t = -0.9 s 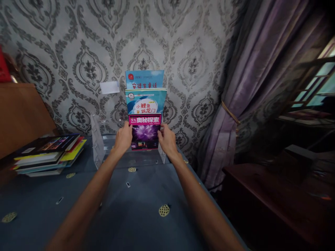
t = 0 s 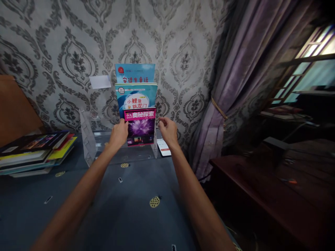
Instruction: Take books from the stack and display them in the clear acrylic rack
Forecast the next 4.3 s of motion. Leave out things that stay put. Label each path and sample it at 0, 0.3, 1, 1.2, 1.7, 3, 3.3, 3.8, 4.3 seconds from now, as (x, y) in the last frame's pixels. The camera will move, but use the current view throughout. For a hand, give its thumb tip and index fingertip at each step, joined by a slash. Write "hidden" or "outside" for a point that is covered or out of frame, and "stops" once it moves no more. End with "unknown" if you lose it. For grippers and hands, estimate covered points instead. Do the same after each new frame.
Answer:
dark blue military book with a black back cover: (33, 143) (33, 143) (33, 143) (33, 143) (33, 143) (26, 145) (27, 145) (26, 164) (52, 206)
left hand: (127, 122)/(126, 123) (127, 124)/(125, 124) (127, 124)/(125, 125) (127, 124)/(125, 125) (126, 125)/(124, 125) (58, 147)/(49, 138) (50, 148)/(47, 142) (36, 181)/(45, 166) (68, 216)/(76, 199)

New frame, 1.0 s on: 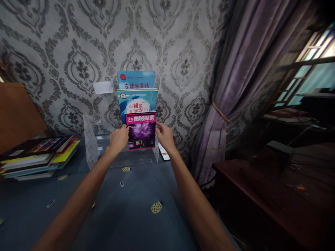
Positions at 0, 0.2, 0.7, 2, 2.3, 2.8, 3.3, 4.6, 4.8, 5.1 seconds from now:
dark blue military book with a black back cover: (36, 147) (36, 147) (36, 147) (30, 149) (31, 149) (28, 168) (52, 211) (114, 201) (110, 176) (109, 173)
left hand: (128, 128)/(126, 129) (128, 128)/(126, 129) (127, 129)/(125, 129) (61, 150)/(53, 142) (54, 152)/(51, 146) (39, 185)/(49, 169) (69, 220)/(77, 203) (99, 201)/(109, 192) (95, 166)/(103, 166) (96, 165)/(108, 164)

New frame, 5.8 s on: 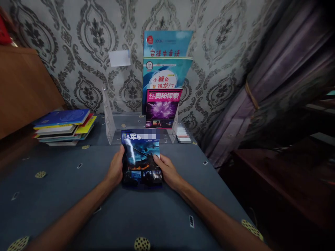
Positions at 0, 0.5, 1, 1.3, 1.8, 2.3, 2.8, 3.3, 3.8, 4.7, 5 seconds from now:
dark blue military book with a black back cover: (141, 159) (145, 168) (146, 172) (146, 174) (145, 173) (146, 174) (144, 173) (144, 175) (141, 173) (129, 174) (129, 173)
left hand: (124, 143)/(132, 146) (137, 154)/(137, 154) (131, 156)/(131, 154) (132, 159)/(135, 151) (133, 158)/(134, 150) (131, 158)/(134, 150) (131, 158)/(134, 150) (139, 164)/(144, 162) (166, 196)/(162, 191) (155, 162)/(149, 160) (155, 161)/(149, 161)
right hand: (153, 155)/(147, 159) (154, 156)/(154, 152) (158, 159)/(157, 153) (142, 165)/(137, 157) (151, 157)/(148, 151) (150, 165)/(149, 156) (157, 198)/(152, 181) (166, 199)/(157, 193) (160, 153)/(155, 146) stops

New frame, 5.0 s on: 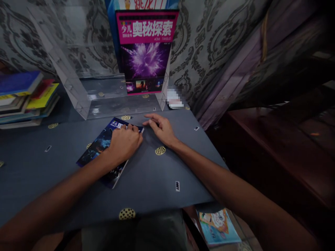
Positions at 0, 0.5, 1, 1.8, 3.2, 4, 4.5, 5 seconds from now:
dark blue military book with a black back cover: (110, 150) (116, 151) (123, 144) (121, 143) (121, 143) (124, 131) (122, 137) (123, 137)
left hand: (140, 133)/(134, 133) (119, 134)/(119, 130) (119, 133)/(116, 133) (139, 165)/(140, 154) (105, 126)/(104, 116) (92, 109)/(105, 111) (114, 136)/(116, 123) (116, 139)/(116, 120)
right hand: (148, 121)/(142, 116) (141, 132)/(136, 131) (137, 126)/(132, 121) (137, 133)/(131, 130) (119, 141)/(126, 124) (146, 109)/(136, 116) (144, 128)/(137, 122) (145, 130)/(142, 120)

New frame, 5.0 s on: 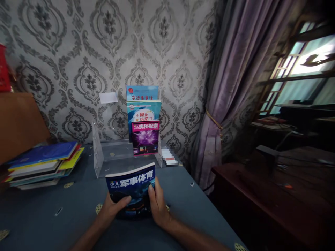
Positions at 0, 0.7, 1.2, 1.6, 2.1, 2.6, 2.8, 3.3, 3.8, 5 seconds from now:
dark blue military book with a black back cover: (132, 193) (130, 189) (109, 207) (112, 206) (111, 202) (110, 205) (113, 204) (124, 187) (125, 183) (150, 127)
left hand: (130, 193)/(127, 178) (117, 172)/(123, 174) (115, 180)/(115, 180) (130, 199)/(127, 190) (133, 204)/(131, 199) (120, 186)/(119, 181) (117, 181)/(114, 183) (114, 170)/(112, 176) (110, 170)/(113, 170) (136, 126)/(136, 132)
right hand: (149, 186)/(146, 177) (146, 178)/(139, 181) (134, 189)/(137, 192) (133, 197)/(138, 198) (137, 185)/(136, 195) (131, 199)/(137, 197) (136, 186)/(140, 187) (136, 186)/(135, 187) (140, 180)/(138, 184) (163, 128)/(159, 128)

